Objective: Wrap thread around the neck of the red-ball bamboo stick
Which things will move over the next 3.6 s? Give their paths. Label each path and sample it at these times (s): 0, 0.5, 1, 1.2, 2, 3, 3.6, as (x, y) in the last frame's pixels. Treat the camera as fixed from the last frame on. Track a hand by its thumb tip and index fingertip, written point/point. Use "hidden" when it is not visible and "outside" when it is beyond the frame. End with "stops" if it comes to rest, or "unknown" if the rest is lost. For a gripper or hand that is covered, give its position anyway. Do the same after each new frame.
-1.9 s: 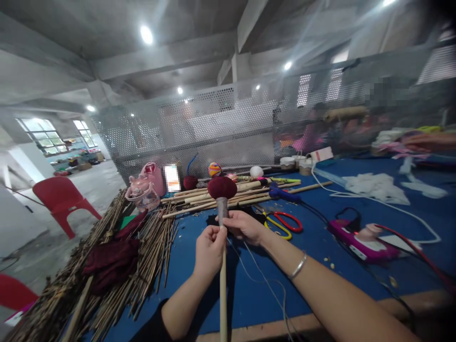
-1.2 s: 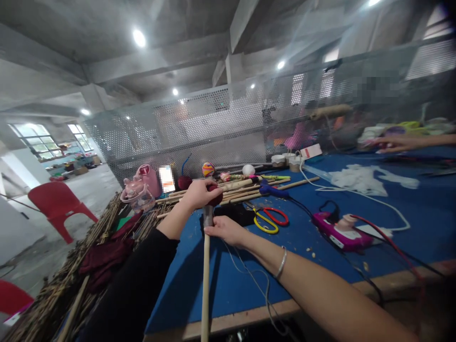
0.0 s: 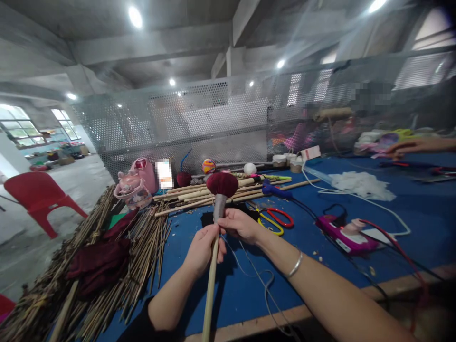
thin grey thread: (249, 262) (250, 261) (252, 260) (250, 257) (250, 255) (245, 253) (245, 254)
left hand: (217, 222)/(225, 233) (223, 225)/(222, 234) (227, 230)/(219, 237) (223, 227)/(218, 237) (223, 227)/(217, 224) (218, 223)/(219, 222) (221, 225)/(216, 225)

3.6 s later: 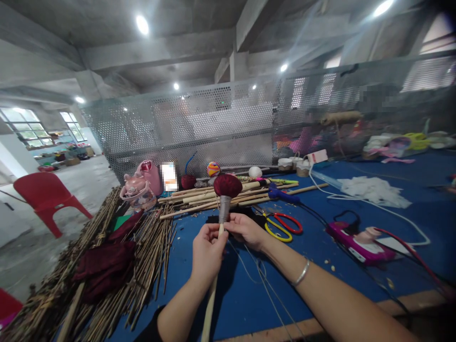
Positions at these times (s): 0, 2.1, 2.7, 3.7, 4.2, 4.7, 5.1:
bamboo stick with dark red ball head: (219, 241) (187, 253) (189, 242) (188, 248) (189, 255) (189, 263) (198, 256)
thin grey thread: (254, 261) (271, 282) (238, 221) (263, 165) (224, 289) (277, 318) (264, 272)
left hand: (229, 230)/(223, 230) (192, 213)/(193, 219) (193, 212)/(194, 219) (193, 212)/(193, 220) (193, 214)/(194, 221) (197, 216)/(197, 221) (209, 220)/(209, 227)
right hand: (223, 225)/(223, 226) (289, 318)/(292, 327) (213, 179)/(215, 177) (212, 41)/(223, 53) unknown

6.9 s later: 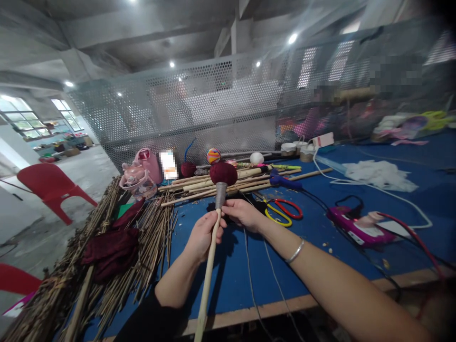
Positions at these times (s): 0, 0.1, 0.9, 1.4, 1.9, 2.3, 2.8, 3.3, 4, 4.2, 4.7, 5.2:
bamboo stick with dark red ball head: (214, 236) (218, 234) (223, 236) (222, 239) (223, 241) (224, 236) (222, 236) stops
left hand: (219, 211)/(223, 214) (221, 211)/(226, 216) (230, 220)/(226, 226) (229, 220)/(229, 226) (228, 218)/(231, 224) (227, 214)/(234, 223) (218, 197)/(215, 195) unknown
right hand: (221, 208)/(219, 213) (222, 207)/(220, 212) (220, 209)/(225, 213) (222, 212)/(226, 215) (221, 209)/(227, 214) (224, 206)/(223, 210) (218, 213)/(222, 216) (218, 216)/(226, 219) (216, 217)/(224, 219) stops

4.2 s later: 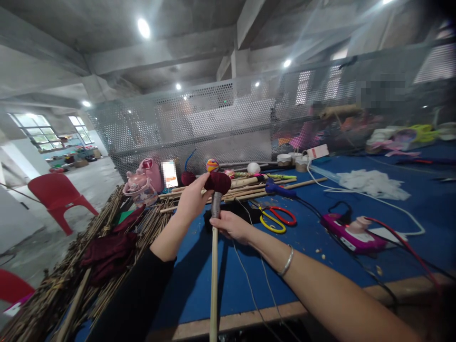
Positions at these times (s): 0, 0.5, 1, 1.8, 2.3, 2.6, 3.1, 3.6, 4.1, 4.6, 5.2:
left hand: (211, 190)/(210, 173) (201, 189)/(208, 181) (208, 204)/(210, 201) (226, 229)/(217, 238) (221, 223)/(222, 239) (221, 222)/(225, 234) (220, 219)/(223, 228) (222, 224)/(222, 229) (224, 232)/(216, 230) (222, 227)/(221, 230) (221, 226)/(220, 229)
right hand: (208, 220)/(217, 224) (208, 221)/(216, 224) (208, 222)/(215, 224) (216, 215)/(222, 220) (219, 213)/(220, 215) (217, 213)/(220, 217) (215, 215)/(215, 218) (215, 215)/(216, 217) (213, 215)/(220, 216) (213, 216)/(218, 219) (214, 216)/(219, 221)

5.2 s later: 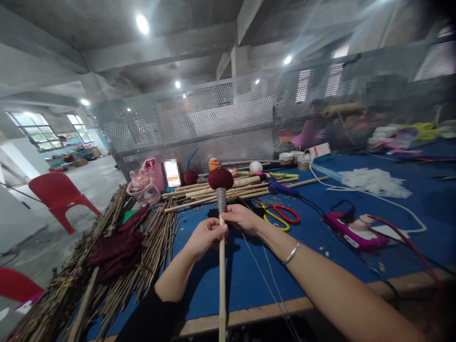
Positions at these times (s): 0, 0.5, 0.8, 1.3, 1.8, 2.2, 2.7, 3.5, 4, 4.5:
bamboo stick with dark red ball head: (222, 239) (222, 240) (224, 237) (224, 238) (223, 237) (223, 238) (221, 240) (222, 236) (220, 238) (207, 253)
thin grey thread: (255, 260) (255, 261) (253, 259) (255, 258) (255, 259) (255, 259) (253, 261) (254, 258) (253, 262) (254, 279)
left hand: (228, 226)/(226, 228) (228, 227)/(224, 229) (227, 227)/(226, 230) (229, 229)/(227, 230) (229, 229)/(229, 229) (231, 232)/(222, 232) (228, 229)/(223, 230) (228, 229)/(228, 231) (226, 231)/(229, 234) (210, 209)/(217, 214)
right hand: (220, 216)/(224, 220) (220, 217)/(224, 221) (219, 217)/(221, 221) (221, 219)/(223, 222) (222, 218)/(223, 221) (221, 216)/(226, 219) (218, 218)/(223, 221) (220, 219)/(223, 222) (219, 218)/(221, 225) (205, 245)/(202, 237)

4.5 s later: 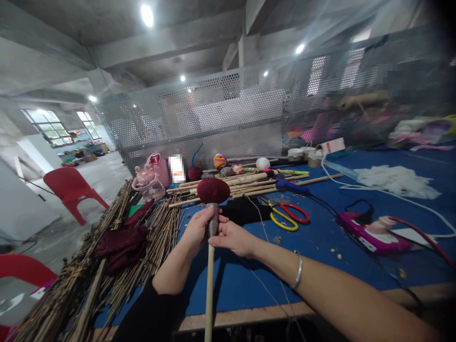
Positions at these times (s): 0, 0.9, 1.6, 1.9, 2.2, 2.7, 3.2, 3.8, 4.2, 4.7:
bamboo stick with dark red ball head: (211, 251) (213, 249) (214, 245) (223, 231) (226, 233) (222, 234) (224, 235) (226, 232) (225, 235) (224, 236)
thin grey thread: (259, 279) (257, 275) (256, 273) (260, 255) (260, 258) (259, 261) (261, 263) (260, 259) (261, 262) (263, 263)
left hand: (214, 206)/(221, 211) (212, 213)/(206, 208) (216, 213)/(215, 214) (223, 214)/(225, 223) (232, 219)/(234, 231) (240, 227)/(231, 228) (236, 222)/(228, 226) (229, 215)/(229, 222) (232, 215)/(215, 205) (230, 218)/(222, 210)
right hand: (208, 242)/(206, 234) (209, 240)/(214, 240) (213, 234)/(217, 235) (227, 206)/(234, 212) (228, 211)/(229, 216) (223, 211)/(226, 217) (224, 213)/(230, 216) (225, 212)/(230, 216) (225, 211)/(225, 215) (224, 211)/(227, 212)

